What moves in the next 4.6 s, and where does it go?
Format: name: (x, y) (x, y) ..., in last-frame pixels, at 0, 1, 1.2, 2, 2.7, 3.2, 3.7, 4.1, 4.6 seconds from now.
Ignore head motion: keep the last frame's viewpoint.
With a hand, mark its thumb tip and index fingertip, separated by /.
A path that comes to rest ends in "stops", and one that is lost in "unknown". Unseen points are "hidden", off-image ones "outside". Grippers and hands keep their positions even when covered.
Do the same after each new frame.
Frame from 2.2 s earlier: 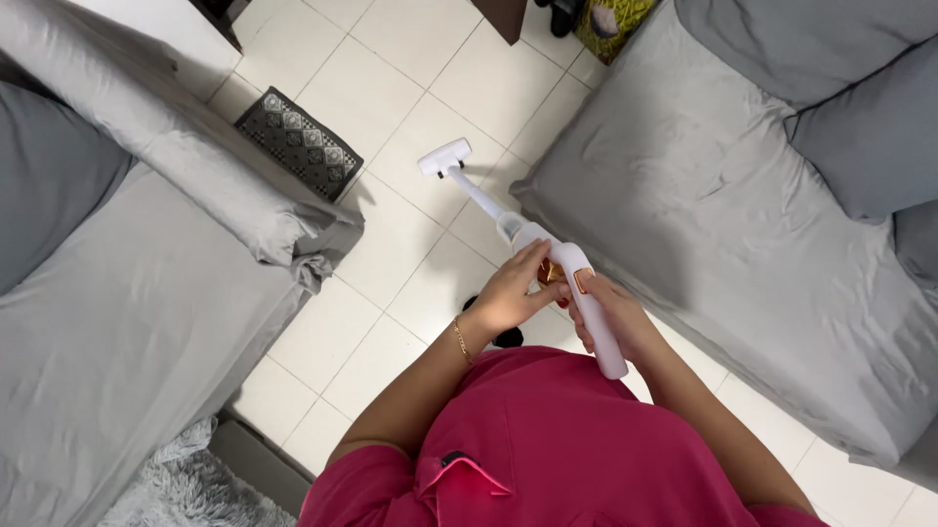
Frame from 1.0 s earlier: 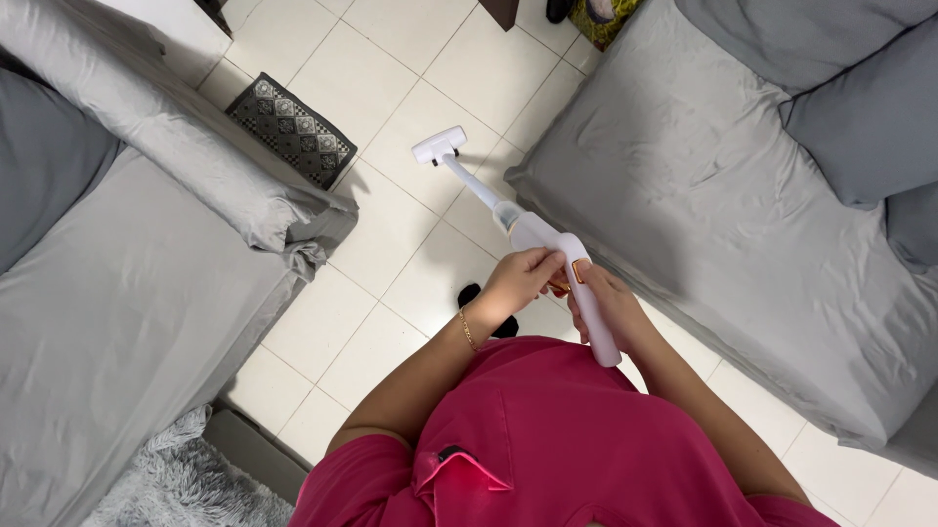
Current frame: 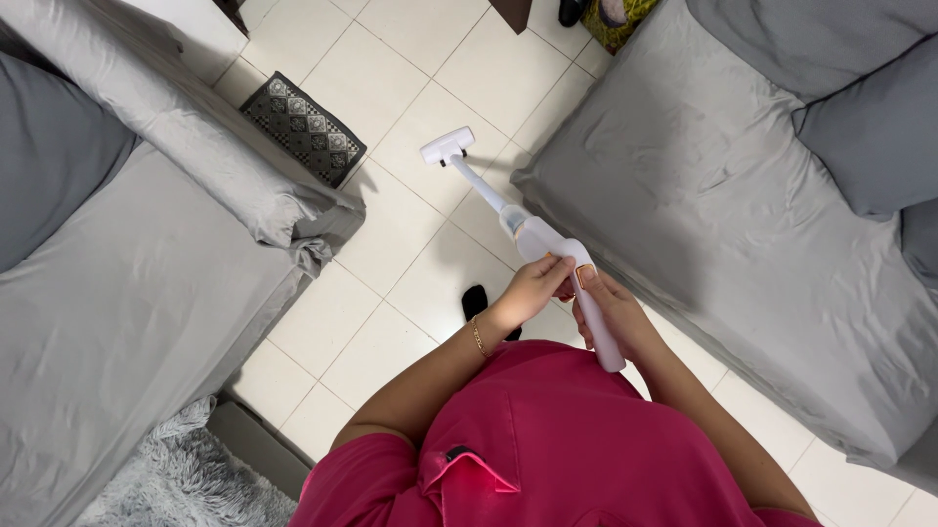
white and gold vacuum motor unit with handle: (566, 256) (557, 239) (535, 213) (460, 131) (410, 82) (387, 16) outside outside outside
vacuum wand with clear dust cup and floor head: (479, 184) (459, 168) (438, 143) (373, 61) (329, 15) outside outside outside outside
left hand: (570, 259)/(579, 275) (571, 253)/(578, 260) (553, 230)/(556, 240) (476, 155)/(479, 150) (424, 103)/(429, 97) (404, 37)/(408, 35) outside outside outside
right hand: (592, 264)/(563, 292) (561, 284)/(563, 270) (540, 259)/(541, 246) (463, 173)/(461, 159) (414, 120)/(414, 111) (390, 50)/(392, 40) outside outside outside

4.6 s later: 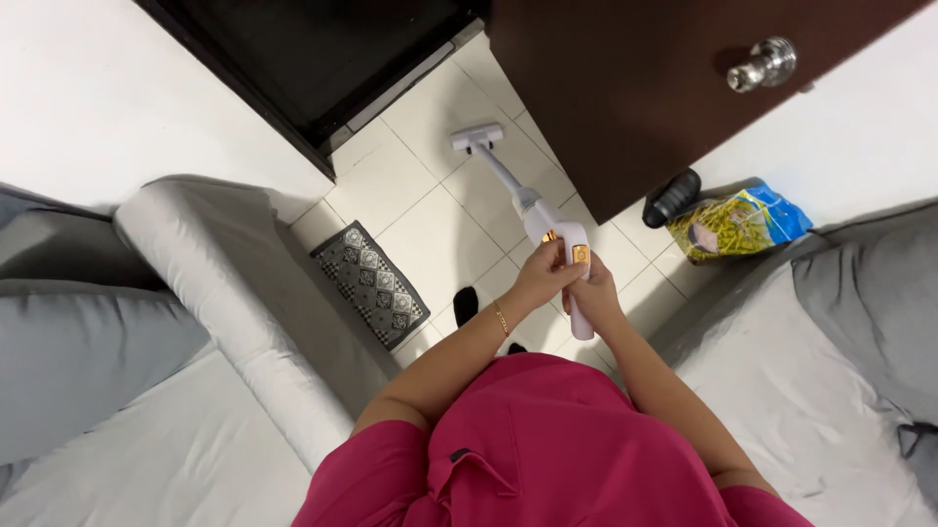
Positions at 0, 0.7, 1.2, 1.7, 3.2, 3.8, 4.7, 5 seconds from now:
white and gold vacuum motor unit with handle: (567, 239) (529, 152) (521, 129) (517, 123) (553, 207) (515, 212) (545, 249) (531, 266)
vacuum wand with clear dust cup and floor head: (500, 170) (481, 106) (477, 87) (476, 77) (479, 142) (449, 158) (438, 197) (445, 260)
left hand: (583, 264)/(579, 252) (548, 188)/(538, 159) (538, 176)/(522, 148) (528, 175)/(509, 149) (552, 199)/(552, 221) (555, 214)/(546, 223) (455, 270)/(457, 274) (462, 299)/(463, 303)
right hand: (564, 275)/(562, 259) (527, 184)/(525, 170) (520, 157)/(519, 141) (515, 146)/(519, 138) (548, 245)/(561, 237) (537, 241)/(540, 244) (552, 278)/(555, 271) (540, 297)/(542, 289)

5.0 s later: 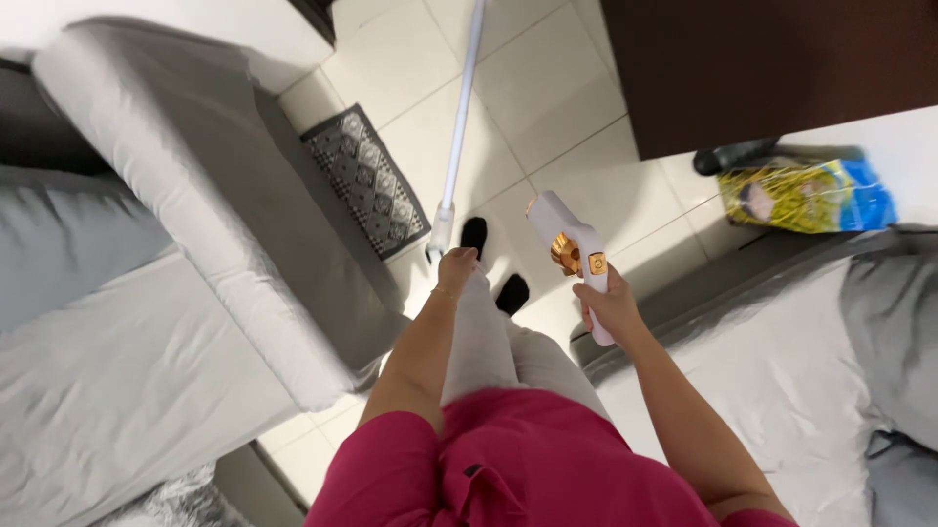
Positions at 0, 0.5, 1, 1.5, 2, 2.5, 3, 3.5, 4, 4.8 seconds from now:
white and gold vacuum motor unit with handle: (573, 246) (538, 271) (511, 288) (503, 295) (500, 279) (492, 268) (503, 268) (517, 263) (522, 257) (545, 307)
vacuum wand with clear dust cup and floor head: (462, 117) (462, 117) (462, 117) (462, 117) (462, 117) (462, 117) (462, 117) (462, 117) (461, 178) (518, 184)
small black and white vacuum filter: (435, 255) (435, 255) (435, 255) (435, 255) (435, 255) (443, 256) (468, 270) (488, 282) (446, 309) (446, 309)
left hand: (478, 246)/(477, 248) (464, 288)/(459, 293) (453, 292)/(449, 295) (449, 292)/(443, 296) (449, 265)/(436, 255) (447, 265)/(432, 250) (464, 263)/(469, 268) (479, 254)/(481, 254) (464, 234)/(440, 222) (524, 244)/(521, 244)
right hand: (576, 287)/(579, 275) (539, 308)/(543, 297) (529, 306)/(512, 320) (517, 312)/(504, 323) (488, 298)/(491, 302) (480, 287)/(483, 290) (483, 286)/(491, 283) (498, 279)/(505, 278) (502, 274)/(509, 272) (529, 344)/(535, 339)

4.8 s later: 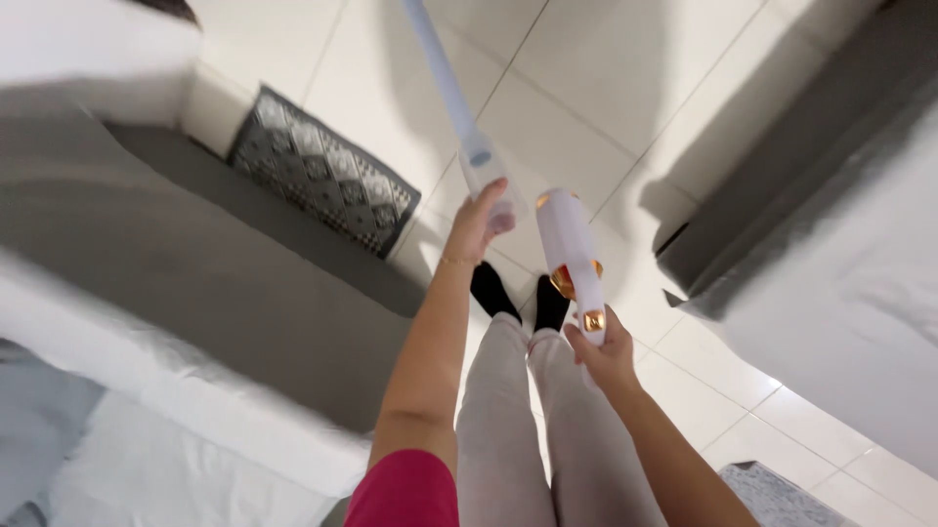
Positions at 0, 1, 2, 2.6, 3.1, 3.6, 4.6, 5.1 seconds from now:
white and gold vacuum motor unit with handle: (573, 262) outside outside stops
vacuum wand with clear dust cup and floor head: (451, 95) outside outside (833, 391) (746, 324) (695, 286) hidden hidden
small black and white vacuum filter: (462, 297) (462, 297) (462, 297) (462, 297) (449, 276) (527, 285) outside outside
left hand: (500, 183)/(503, 182) (886, 360)/(864, 347) (865, 352)/(874, 353) (517, 309)/(485, 301) (463, 279)/(436, 269) (534, 281)/(528, 272) outside outside
right hand: (568, 327)/(576, 314) outside (854, 440)/outside (806, 394)/outside unknown

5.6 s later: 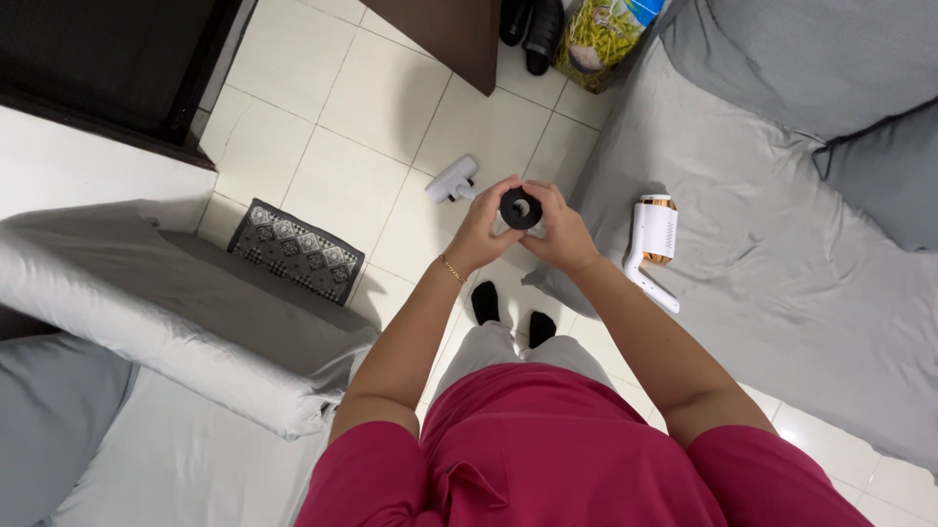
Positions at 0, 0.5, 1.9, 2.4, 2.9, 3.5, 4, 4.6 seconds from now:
white and gold vacuum motor unit with handle: (649, 240) (649, 240) (649, 240) (649, 240) (649, 240) (655, 225) (649, 240) (696, 218)
vacuum wand with clear dust cup and floor head: (467, 192) (456, 187) (464, 169) (462, 165) (487, 169) (545, 141) (560, 133) (520, 171)
small black and white vacuum filter: (520, 208) (520, 202) (533, 194) (528, 190) (537, 179) (573, 165) (582, 163) (569, 187)
left hand: (524, 229)/(516, 180) (516, 224)/(516, 179) (518, 218)/(545, 184) (517, 222)/(526, 157) (535, 214)/(529, 159) (567, 202)/(564, 149) (576, 200)/(572, 145) (564, 221)/(557, 166)
right hand: (518, 234)/(525, 186) (520, 232)/(531, 176) (520, 219)/(545, 164) (520, 219)/(537, 182) (547, 224)/(574, 173) (630, 270)/(644, 256) (630, 285)/(639, 271) (726, 249)/(729, 229)

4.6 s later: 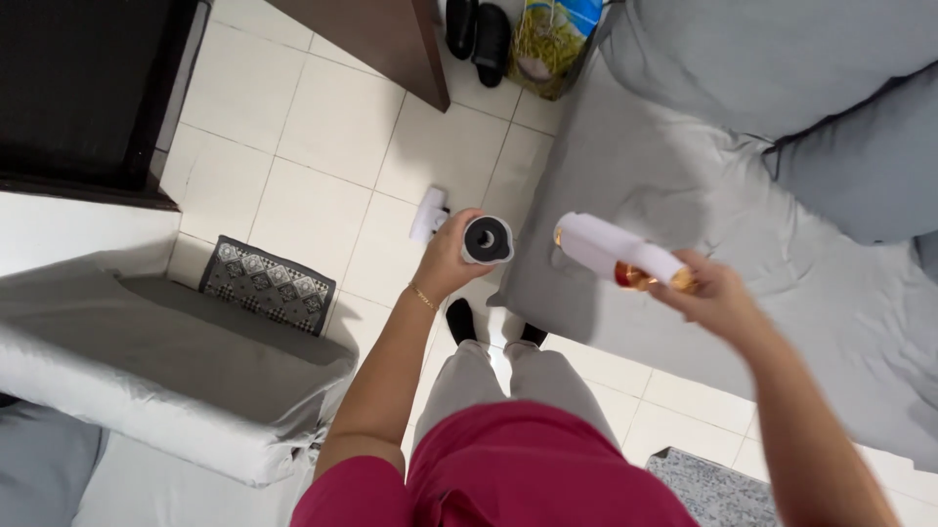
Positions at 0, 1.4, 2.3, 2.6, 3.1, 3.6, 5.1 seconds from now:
white and gold vacuum motor unit with handle: (623, 256) (457, 288) (428, 294) (433, 275) (406, 273) (409, 252) (416, 258)
vacuum wand with clear dust cup and floor head: (443, 221) (399, 298) (394, 299) (389, 293) (386, 289) (383, 287) (383, 297)
left hand: (493, 266)/(480, 213) (494, 298)/(477, 243) (481, 301)/(445, 242) (474, 281)/(435, 231) (471, 265)/(434, 213) (463, 260)/(429, 210) (477, 265)/(432, 208)
right hand: (650, 291)/(655, 267) (419, 280)/(460, 226) (406, 280)/(427, 237) (414, 251)/(445, 192) (396, 267)/(429, 220) (393, 259)/(418, 201) (368, 232)/(428, 180)

